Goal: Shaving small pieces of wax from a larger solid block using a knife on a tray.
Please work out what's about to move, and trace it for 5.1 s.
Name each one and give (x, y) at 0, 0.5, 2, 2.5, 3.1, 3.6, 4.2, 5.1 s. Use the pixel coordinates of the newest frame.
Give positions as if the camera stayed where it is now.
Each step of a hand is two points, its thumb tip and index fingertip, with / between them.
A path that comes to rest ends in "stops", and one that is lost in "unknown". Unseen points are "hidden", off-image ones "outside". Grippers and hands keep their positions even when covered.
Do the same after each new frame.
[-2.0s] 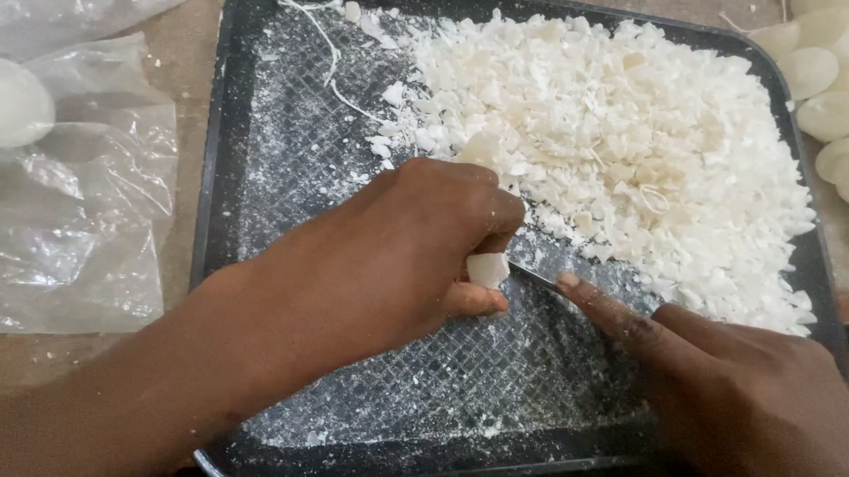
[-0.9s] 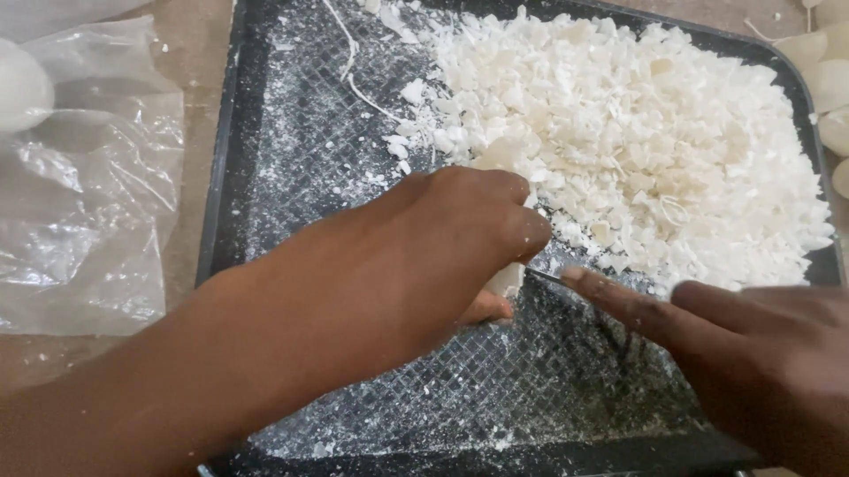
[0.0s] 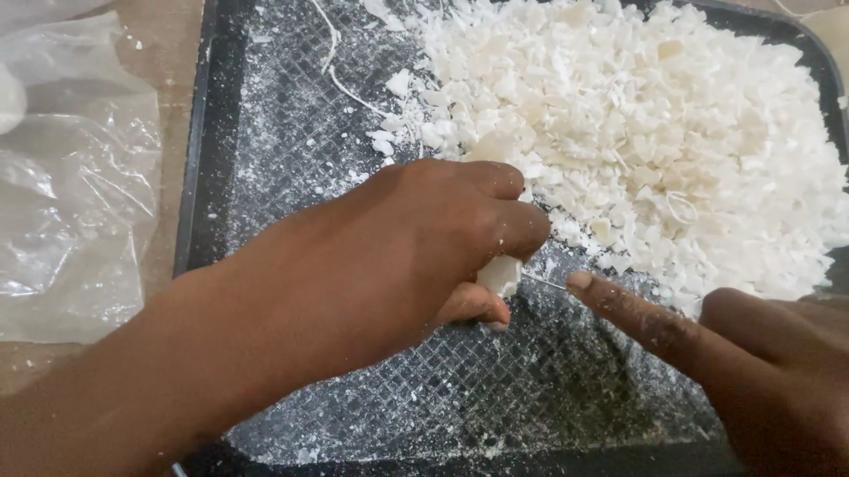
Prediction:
small translucent white wax chunk: (500, 276) (513, 272) (494, 284) (496, 286) (495, 287) (496, 284) (490, 292) (551, 283)
small metal knife: (547, 282) (563, 264) (556, 258) (538, 263) (535, 278) (524, 271) (513, 275) (561, 251)
left hand: (495, 334)/(509, 270) (498, 316)/(526, 258) (508, 334)/(496, 281) (496, 327)/(503, 261) (494, 328)/(488, 268) (498, 326)/(483, 275) (495, 344)/(474, 279) (555, 330)/(582, 253)
right hand: (648, 399)/(603, 289) (680, 318)/(617, 270) (678, 308)/(613, 258) (668, 333)/(604, 271) (656, 372)/(603, 282) (655, 337)/(580, 296) (627, 328)/(575, 279) (646, 298)/(603, 244)

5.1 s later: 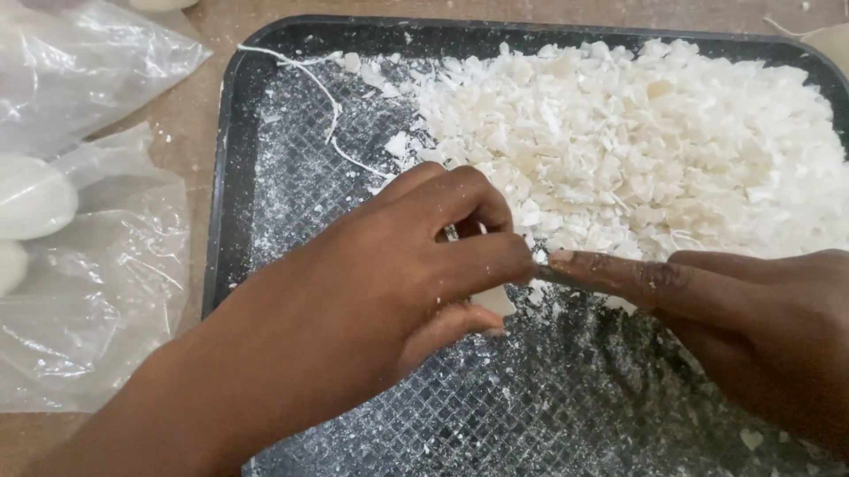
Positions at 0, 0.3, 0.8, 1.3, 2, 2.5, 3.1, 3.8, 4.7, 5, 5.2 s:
small translucent white wax chunk: (494, 302) (496, 308) (454, 262) (455, 276) (459, 273) (454, 276) (448, 271) (449, 262) (463, 263) (465, 277) (459, 276)
small metal knife: (552, 276) (547, 271) (524, 272) (516, 275) (518, 275) (610, 282) (502, 259) (535, 254) (515, 253) (523, 264) (531, 263)
left hand: (501, 346)/(519, 273) (492, 333)/(524, 284) (456, 292)/(464, 243) (454, 310)/(459, 259) (446, 287)/(484, 252) (456, 271)/(479, 267) (455, 275)/(467, 265) (444, 283)/(435, 268) (459, 268)/(476, 249) (454, 280)/(468, 252) (446, 276)/(455, 262)
right hand: (642, 316)/(592, 265) (645, 314)/(596, 262) (631, 302)/(571, 263) (629, 317)/(564, 277) (635, 306)/(568, 264) (640, 316)/(551, 290) (631, 262)/(556, 253) (675, 285)/(579, 265) (665, 269)/(556, 250) (692, 293)/(571, 279) (685, 299)/(579, 272)

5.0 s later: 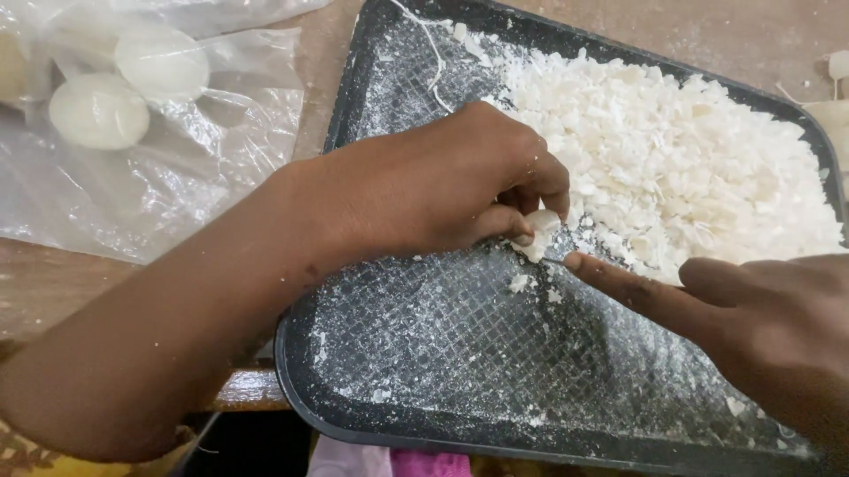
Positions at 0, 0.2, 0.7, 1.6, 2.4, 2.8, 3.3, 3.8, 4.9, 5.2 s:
small translucent white wax chunk: (539, 233) (535, 230) (532, 217) (533, 210) stops
small metal knife: (556, 262) (562, 264) (550, 264) (585, 243) (576, 257) (569, 259) (558, 240) (605, 251) (580, 247) (572, 245)
left hand: (529, 233)/(545, 213) (523, 229)/(535, 218) (512, 219)/(539, 207) (522, 213)/(550, 194) (534, 222)/(541, 194) (524, 222)/(536, 198) (539, 220)/(540, 191) (534, 224)/(532, 206) (538, 226)/(530, 206) (534, 221)/(523, 203)
right hand: (710, 307)/(601, 281) (700, 315)/(607, 278) (684, 320)/(599, 275) (681, 302)/(634, 248) (677, 341)/(625, 271) (675, 352)/(628, 292) (698, 299)/(608, 234) (715, 325)/(636, 271) (698, 296)/(622, 246) (695, 308)/(624, 256)

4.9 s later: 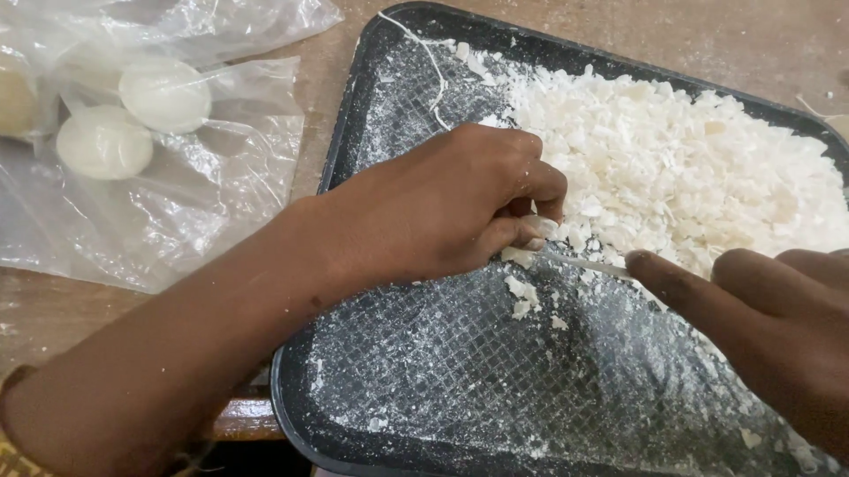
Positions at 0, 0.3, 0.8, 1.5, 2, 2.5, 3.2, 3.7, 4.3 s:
small translucent white wax chunk: (539, 229) (538, 226) (537, 230) (534, 231) (529, 226) (538, 238) (560, 248) (542, 252) (540, 252)
small metal knife: (590, 265) (582, 262) (571, 263) (561, 255) (560, 275) (635, 277) (625, 268) (610, 272) (597, 267)
left hand: (543, 246)/(535, 226) (540, 240)/(528, 223) (538, 249)/(524, 226) (535, 244)/(522, 227) (523, 235)/(531, 225) (528, 230)/(552, 223) (543, 257)/(565, 222) (535, 269)/(532, 246) (543, 270)/(536, 249)
right hand: (714, 315)/(633, 264) (711, 328)/(635, 274) (714, 326)/(625, 280) (653, 275)/(588, 240) (675, 279)/(596, 259) (696, 320)/(656, 264) (705, 321)/(666, 275) (691, 318)/(653, 266) (677, 332)/(670, 293)

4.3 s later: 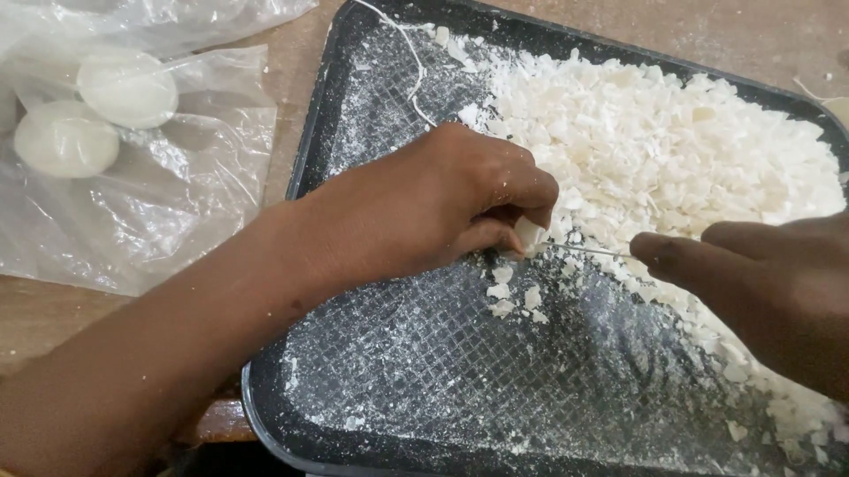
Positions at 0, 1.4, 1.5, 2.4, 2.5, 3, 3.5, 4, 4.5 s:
small translucent white wax chunk: (529, 236) (539, 217) (537, 215) (531, 218) (532, 221) (530, 211) (513, 221) (517, 230) (516, 237)
small metal knife: (590, 250) (601, 259) (593, 248) (565, 243) (559, 243) (578, 273) (587, 239) (587, 249) (581, 242)
left hand: (533, 254)/(525, 232) (526, 229)/(556, 197) (525, 224)/(562, 192) (517, 214)/(553, 204) (518, 218)/(557, 207) (527, 219)/(544, 198) (504, 213)/(524, 207) (513, 243)/(512, 230) (513, 236)/(512, 226)
right hand: (669, 314)/(663, 275) (689, 322)/(665, 276) (685, 297)/(634, 244) (708, 298)/(619, 241) (706, 282)/(613, 228) (703, 316)/(623, 266) (691, 283)/(626, 236) (692, 300)/(632, 241) (694, 281)/(629, 229)

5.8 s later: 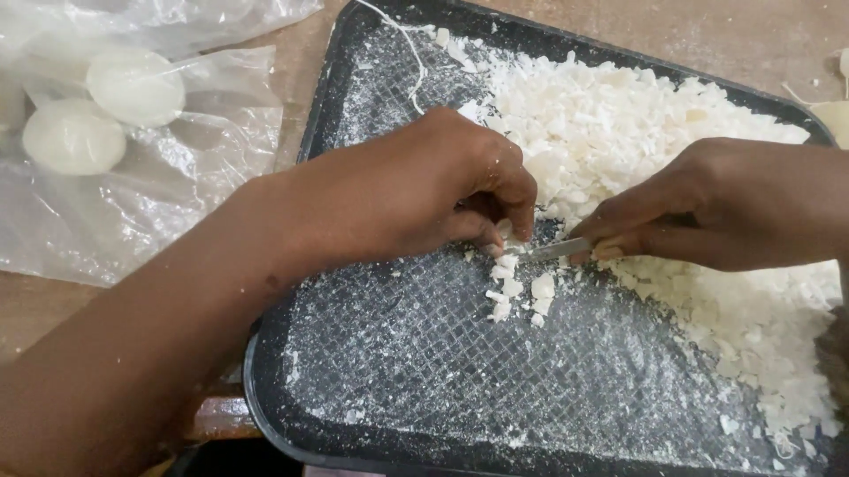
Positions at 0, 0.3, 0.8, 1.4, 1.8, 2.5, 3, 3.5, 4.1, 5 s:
small translucent white wax chunk: (507, 235) (515, 233) (526, 230) (523, 232) (523, 229) (528, 223) (521, 222) (518, 222) (527, 228) (542, 229)
small metal knife: (557, 249) (585, 291) (690, 260) (652, 258) (657, 257) (667, 257) (623, 276) (615, 257) (700, 280) (667, 271)
left hand: (498, 238)/(520, 231) (507, 242)/(522, 225) (529, 252)/(510, 225) (523, 245)/(511, 230) (521, 237)/(523, 230) (524, 238)/(528, 216) (518, 232)/(526, 216) (516, 231)/(522, 216) (524, 227)/(539, 218) (536, 245)/(551, 225)
right hand: (626, 264)/(584, 249) (677, 298)/(625, 277) (694, 272)/(598, 260) (687, 288)/(588, 261) (684, 291)/(579, 279) (688, 293)/(591, 260) (660, 333)/(580, 284) (670, 279)/(567, 256) (708, 294)/(605, 268) (691, 307)/(595, 261)

